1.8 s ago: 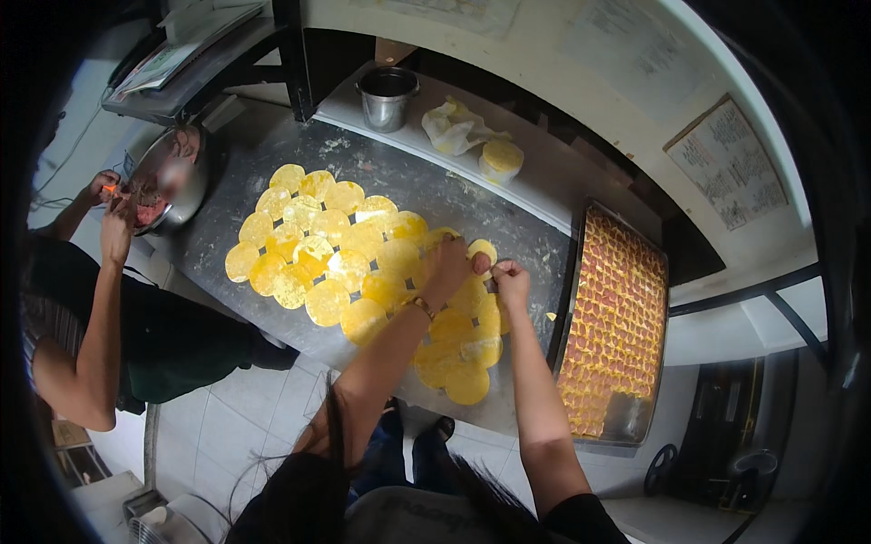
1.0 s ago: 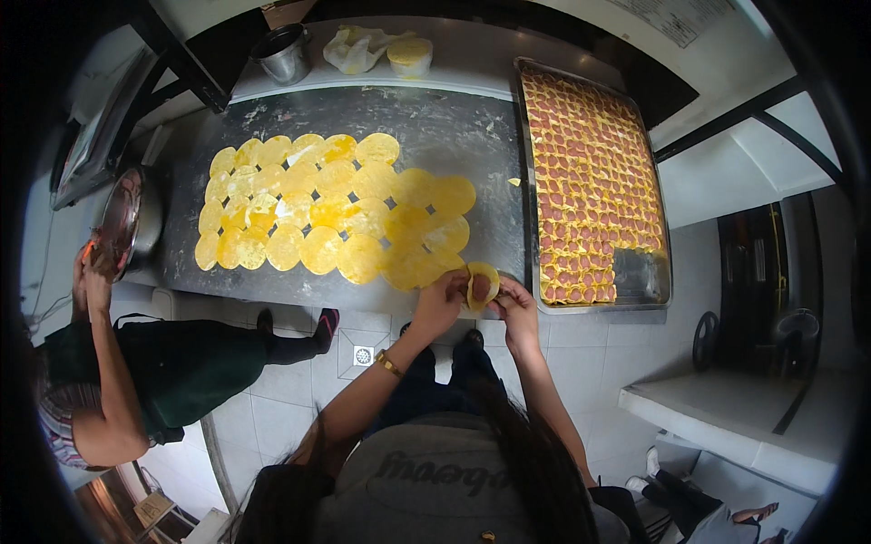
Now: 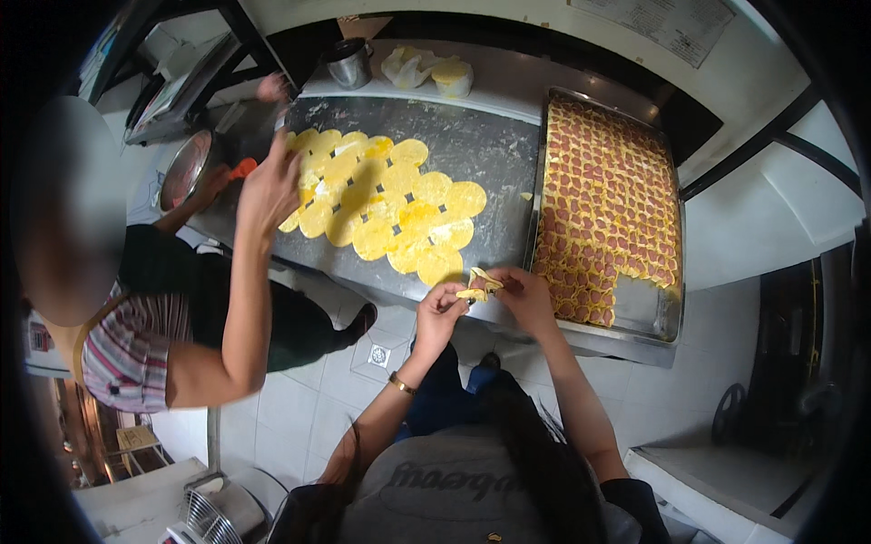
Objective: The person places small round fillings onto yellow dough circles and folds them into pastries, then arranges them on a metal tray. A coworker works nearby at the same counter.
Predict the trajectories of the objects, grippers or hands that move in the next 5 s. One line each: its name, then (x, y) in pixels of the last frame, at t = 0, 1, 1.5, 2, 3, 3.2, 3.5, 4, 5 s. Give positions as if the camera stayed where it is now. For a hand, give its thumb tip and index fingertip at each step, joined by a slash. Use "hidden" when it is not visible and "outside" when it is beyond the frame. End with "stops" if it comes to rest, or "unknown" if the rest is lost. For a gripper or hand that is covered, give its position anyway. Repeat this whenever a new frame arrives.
yellow dough circle with filling: (479, 284) (480, 298) (481, 299) (486, 294) (481, 294) (484, 290) (481, 294) (529, 288) (613, 288)
left hand: (469, 303)/(464, 290) (477, 308)/(471, 294) (485, 307)/(475, 293) (483, 306)/(473, 292) (479, 304)/(475, 287) (480, 301)/(476, 285) (478, 305)/(476, 291) (450, 294)/(449, 279) (452, 304)/(451, 294)
right hand: (496, 297)/(495, 273) (497, 295)/(487, 286) (497, 296)/(487, 286) (494, 291)/(490, 287) (490, 294)/(486, 289) (495, 290)/(491, 285) (492, 291)/(483, 284) (537, 298)/(533, 281) (614, 286)/(619, 277)

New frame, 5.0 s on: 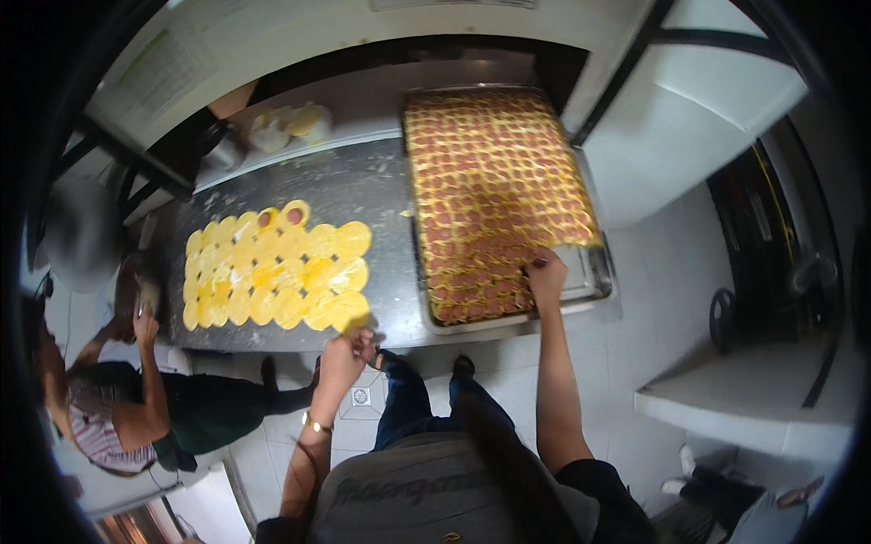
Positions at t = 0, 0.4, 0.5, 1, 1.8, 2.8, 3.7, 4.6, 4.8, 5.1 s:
yellow dough circle with filling: (295, 215) (295, 215) (295, 215) (300, 198) (356, 325) (359, 332) (377, 330) (383, 329) stops
left hand: (373, 341)/(370, 332) (282, 225)/(281, 214) (292, 217)/(291, 209) (305, 198)/(311, 197) (356, 317)/(351, 300) (372, 335)/(367, 323) (390, 340)/(385, 321) (396, 336)/(386, 326) stops
right hand: (535, 263)/(538, 252) (571, 279)/(578, 262) (575, 282)/(581, 265) (449, 256)/(443, 240) (387, 317)/(385, 312) (390, 334)/(386, 320) (410, 326)/(397, 313) (407, 323)/(395, 314) stops

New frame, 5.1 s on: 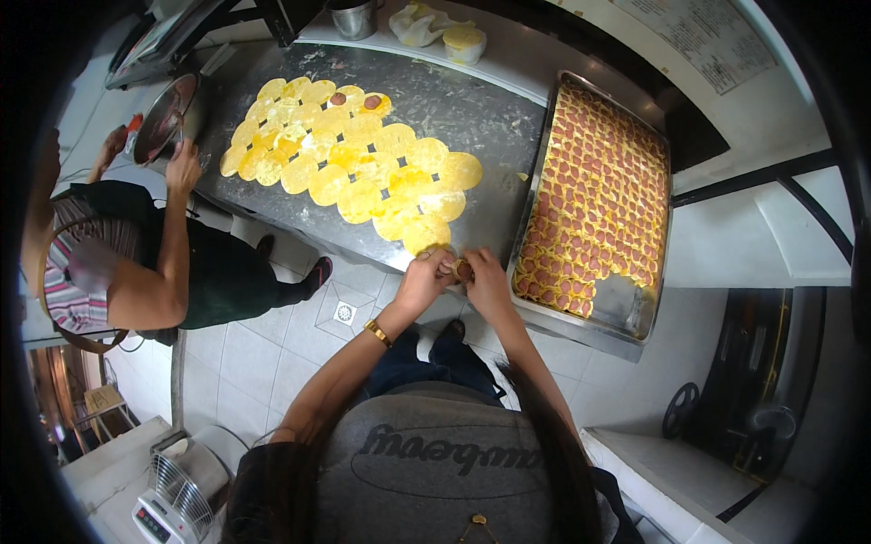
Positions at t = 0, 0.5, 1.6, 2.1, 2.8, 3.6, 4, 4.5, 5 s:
yellow dough circle with filling: (463, 271) (461, 270) (595, 286) (593, 284) hidden hidden hidden hidden hidden
yellow dough circle with filling: (374, 105) (374, 105) (374, 105) (374, 105) (374, 105) (381, 94) (418, 112) (436, 250) (440, 256)
left hand: (454, 278)/(450, 264) (453, 278)/(450, 265) (408, 305)/(409, 290) (414, 316)/(413, 302) (356, 119)/(348, 114) (372, 93)/(371, 96) (399, 126)/(404, 112) (420, 252)/(424, 240) (420, 259)/(427, 240)
right hand: (470, 271)/(464, 256) (467, 274)/(462, 263) (593, 289)/(600, 275) (588, 286)/(600, 269) (596, 305)/(603, 292) (560, 277)/(563, 259) (477, 209)/(477, 195) (456, 247)/(455, 242) (453, 268)/(454, 251)

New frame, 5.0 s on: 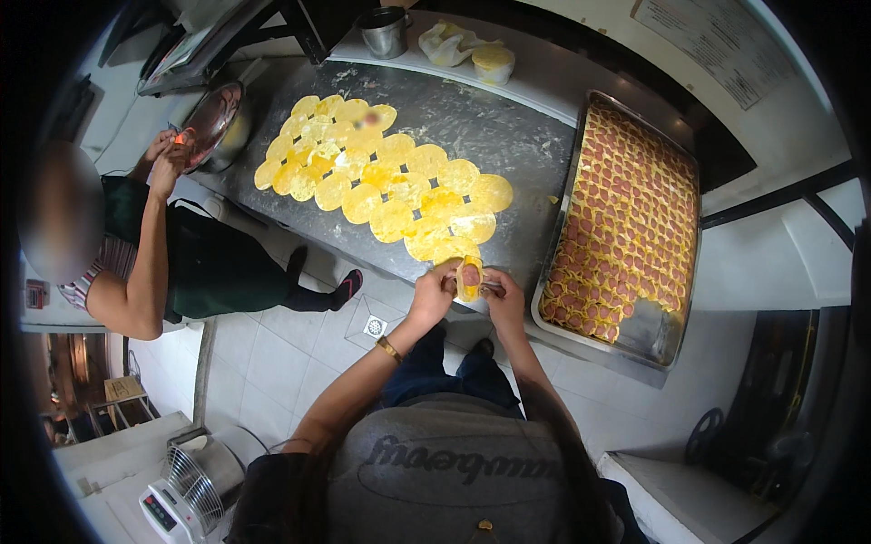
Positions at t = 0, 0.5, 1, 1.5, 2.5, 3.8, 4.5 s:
yellow dough circle with filling: (470, 277) (465, 269) (470, 284) (480, 288) (478, 289) (486, 287) (486, 284)
left hand: (450, 280)/(458, 261) (456, 280)/(452, 271) (463, 294)/(458, 289) (476, 298)/(470, 282) (477, 303)/(473, 286) (480, 299)/(479, 281) (484, 294)/(484, 279)
right hand: (482, 289)/(484, 272) (477, 284)/(480, 268) (480, 294)/(482, 273) (497, 295)/(491, 277) stops

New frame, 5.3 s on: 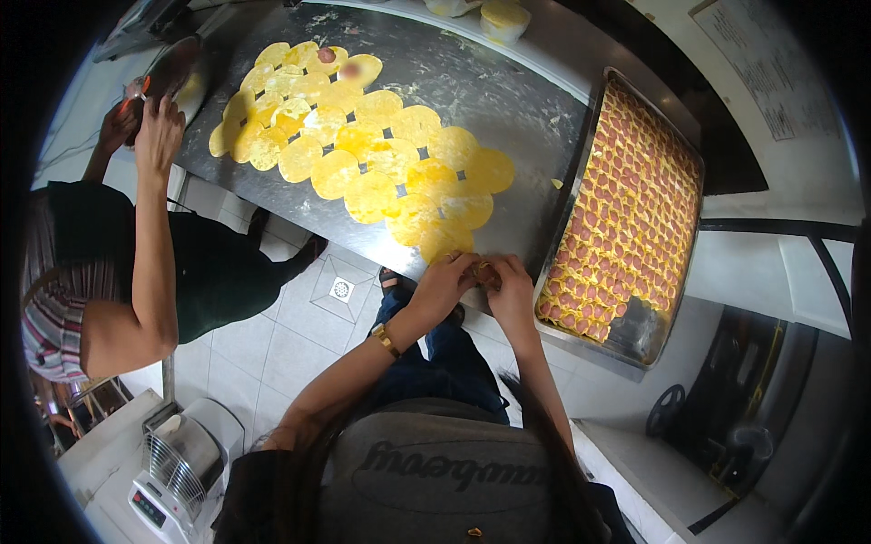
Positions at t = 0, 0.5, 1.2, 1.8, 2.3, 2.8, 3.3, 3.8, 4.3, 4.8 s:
yellow dough circle with filling: (482, 272) (484, 273) (605, 310) (606, 316) hidden hidden hidden hidden hidden hidden
yellow dough circle with filling: (357, 71) (357, 71) (357, 71) (357, 71) (357, 71) (357, 71) (362, 68) (397, 49) (459, 251) (470, 259)
left hand: (479, 277)/(477, 263) (474, 280)/(472, 264) (441, 294)/(446, 279) (452, 304)/(458, 290) (417, 212)/(413, 200) (337, 81)/(335, 82) (352, 70)/(352, 71) (383, 51)/(393, 49) (439, 243)/(449, 234) (451, 258)/(455, 244)
right hand: (492, 280)/(487, 260) (491, 280)/(486, 256) (594, 315)/(609, 303) (599, 317)/(608, 310) (610, 324)/(621, 310) (627, 324)/(636, 312) (588, 286)/(595, 272) (543, 249)/(547, 228) (480, 248)/(475, 241) (477, 261)/(478, 247)

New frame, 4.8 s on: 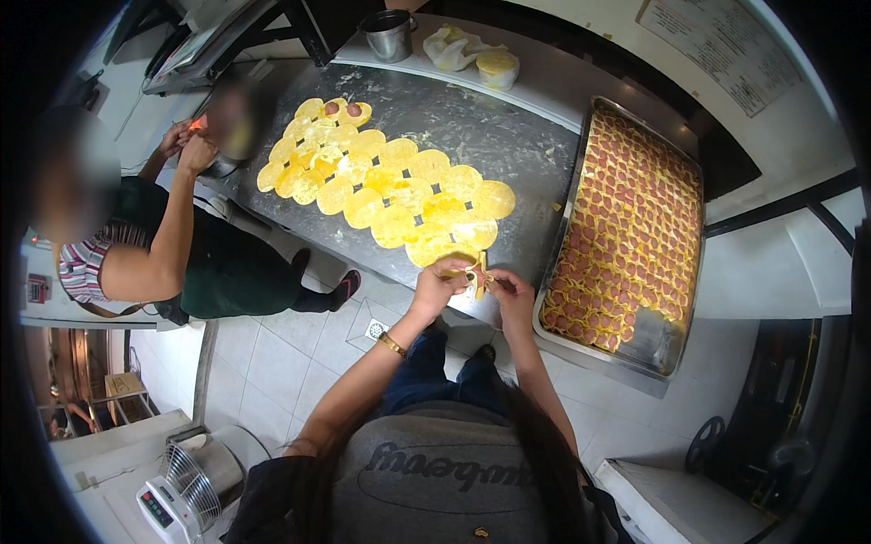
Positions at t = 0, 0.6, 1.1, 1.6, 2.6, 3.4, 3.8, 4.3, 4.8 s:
yellow dough circle with filling: (478, 276) (480, 279) (483, 292) (486, 295) (484, 297) (487, 295) (571, 308) (627, 346) (625, 343)
left hand: (465, 281)/(468, 268) (467, 292)/(464, 280) (479, 301)/(473, 289) (480, 303)/(475, 292) (478, 306)/(474, 293) (476, 303)/(476, 291) (453, 302)/(457, 292) (471, 322)/(478, 313) (470, 340)/(476, 333)
right hand: (488, 283)/(489, 270) (491, 292)/(492, 273) (500, 295)/(493, 281) (501, 295)/(490, 281) (497, 302)/(490, 287) (495, 305)/(488, 286) (566, 314)/(571, 301) (620, 351)/(624, 342) (626, 344)/(619, 340)

